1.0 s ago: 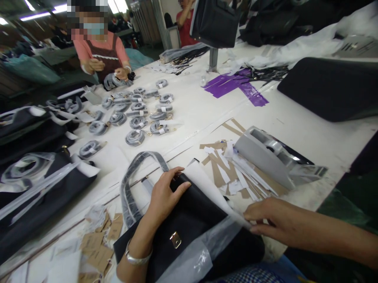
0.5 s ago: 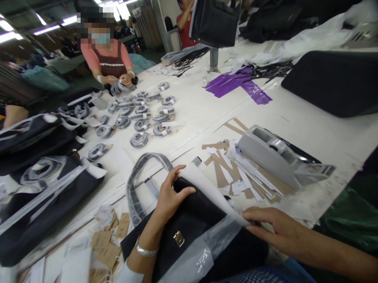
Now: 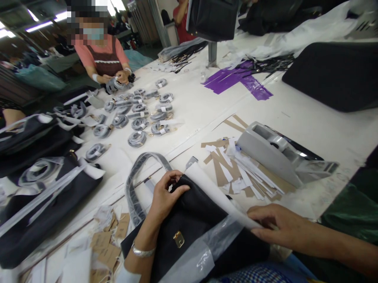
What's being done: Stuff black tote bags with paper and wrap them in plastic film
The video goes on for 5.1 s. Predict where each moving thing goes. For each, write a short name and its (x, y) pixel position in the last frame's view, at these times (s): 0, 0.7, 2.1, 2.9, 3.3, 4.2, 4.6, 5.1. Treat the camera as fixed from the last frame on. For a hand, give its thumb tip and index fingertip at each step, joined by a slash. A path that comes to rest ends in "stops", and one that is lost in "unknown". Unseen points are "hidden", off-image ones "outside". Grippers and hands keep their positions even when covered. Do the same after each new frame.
black tote bag with gold clasp: (194, 236) (193, 237) (194, 241) outside outside (196, 260) (198, 264) (199, 281)
white foam strip: (216, 194) (220, 199) (221, 203) (223, 220) (221, 238) (220, 209) (226, 210) (224, 213)
clear plastic film band: (204, 252) (203, 251) (203, 246) outside outside (190, 268) (189, 276) (188, 275)
left hand: (188, 186)/(181, 173) (185, 184)/(182, 185) (217, 207)/(210, 190) (205, 218)/(198, 198) (190, 235)/(195, 227) (202, 208)/(192, 196) (205, 197)/(198, 193) (201, 193)/(202, 190)
right hand: (251, 232)/(254, 239) (262, 221)/(266, 234) (246, 218)/(240, 204) (243, 235)/(239, 214) (206, 202)/(198, 193) (194, 192)/(199, 197) (248, 212)/(239, 207) (243, 209)/(233, 215)

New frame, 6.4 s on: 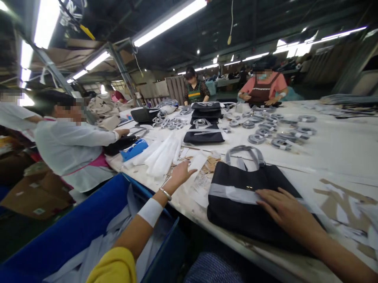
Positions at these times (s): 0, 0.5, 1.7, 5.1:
black tote bag with gold clasp: (257, 203) (256, 198) (255, 204) (238, 185)
white foam strip: (195, 167) (197, 157) (219, 173) (231, 211)
left hand: (198, 169)/(193, 162) (189, 169)/(189, 172) (217, 182)/(217, 183) (226, 213)/(224, 205)
right hand: (258, 204)/(252, 195) (212, 177)/(212, 178) (219, 169)/(212, 166) unknown

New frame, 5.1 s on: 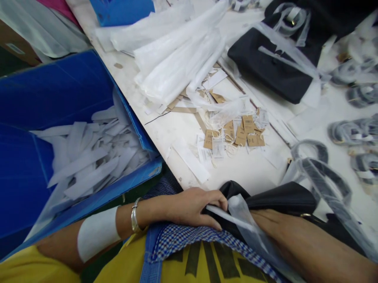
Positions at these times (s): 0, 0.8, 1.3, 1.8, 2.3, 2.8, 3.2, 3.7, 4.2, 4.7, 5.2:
black tote bag with gold clasp: (278, 224) (284, 255) (288, 249) (290, 252) (294, 261) (303, 282) outside (287, 268) (293, 274) (288, 266) (293, 274)
white foam strip: (227, 216) (242, 222) (233, 221) (250, 223) (254, 223) (267, 211) (287, 212) (239, 190) (257, 193) hidden hidden
clear plastic film band: (260, 244) (287, 271) (278, 271) (288, 271) (292, 273) outside outside (278, 247) (293, 265) (283, 258) (287, 266)
left hand: (223, 233)/(225, 215) (224, 238)/(226, 228) (222, 224)/(224, 219) (216, 215)/(219, 215) (228, 217)/(228, 211) (230, 219)/(238, 206) (229, 213)/(238, 203) (226, 210)/(231, 205) (260, 224)/(277, 214) (259, 242)/(287, 237) (262, 240)/(286, 236)

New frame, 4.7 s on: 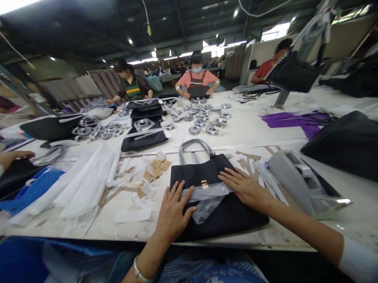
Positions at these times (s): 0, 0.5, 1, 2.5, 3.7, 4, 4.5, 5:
clear plastic film band: (208, 197) (205, 198) (205, 194) (206, 190) (205, 190) stops
left hand: (193, 205)/(192, 186) (188, 202)/(191, 187) (186, 206)/(189, 196) (180, 201)/(188, 192) (179, 204)/(181, 195) (176, 204)/(181, 195) (175, 206)/(188, 196) (191, 207)/(192, 197)
right hand: (236, 186)/(218, 176) (218, 195)/(200, 191) (208, 216)/(200, 210) (183, 197)/(182, 196) (181, 200)/(183, 185) (178, 200)/(180, 185) (189, 209)/(184, 199) (219, 206)/(211, 190)

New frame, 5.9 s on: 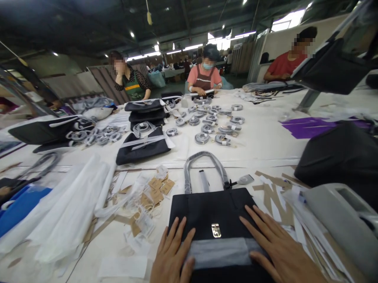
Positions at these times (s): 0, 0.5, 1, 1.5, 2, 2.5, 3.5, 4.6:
black tote bag with gold clasp: (219, 244) (216, 223) (213, 204) (220, 227) (220, 233) (217, 226) (216, 224) (221, 230)

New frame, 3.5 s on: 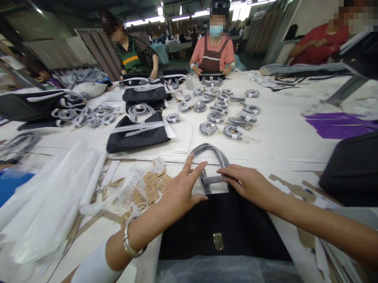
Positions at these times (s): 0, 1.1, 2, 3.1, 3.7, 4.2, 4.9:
black tote bag with gold clasp: (223, 248) (225, 248) (229, 269) (240, 279) (242, 280) (236, 278) outside
clear plastic film band: (224, 271) (224, 271) (224, 271) (228, 277) (231, 281) outside (233, 274)
left hand: (202, 198)/(205, 164) (209, 202)/(212, 200) (196, 218)/(210, 225) (229, 264)/(228, 259) outside/(235, 268) (223, 281)/(210, 278) outside/(231, 240)
right hand: (224, 179)/(216, 175) (204, 177)/(208, 178) (235, 234)/(217, 230) (244, 271)/(233, 272) (247, 281)/(237, 282) outside/(241, 276) outside/(243, 274)

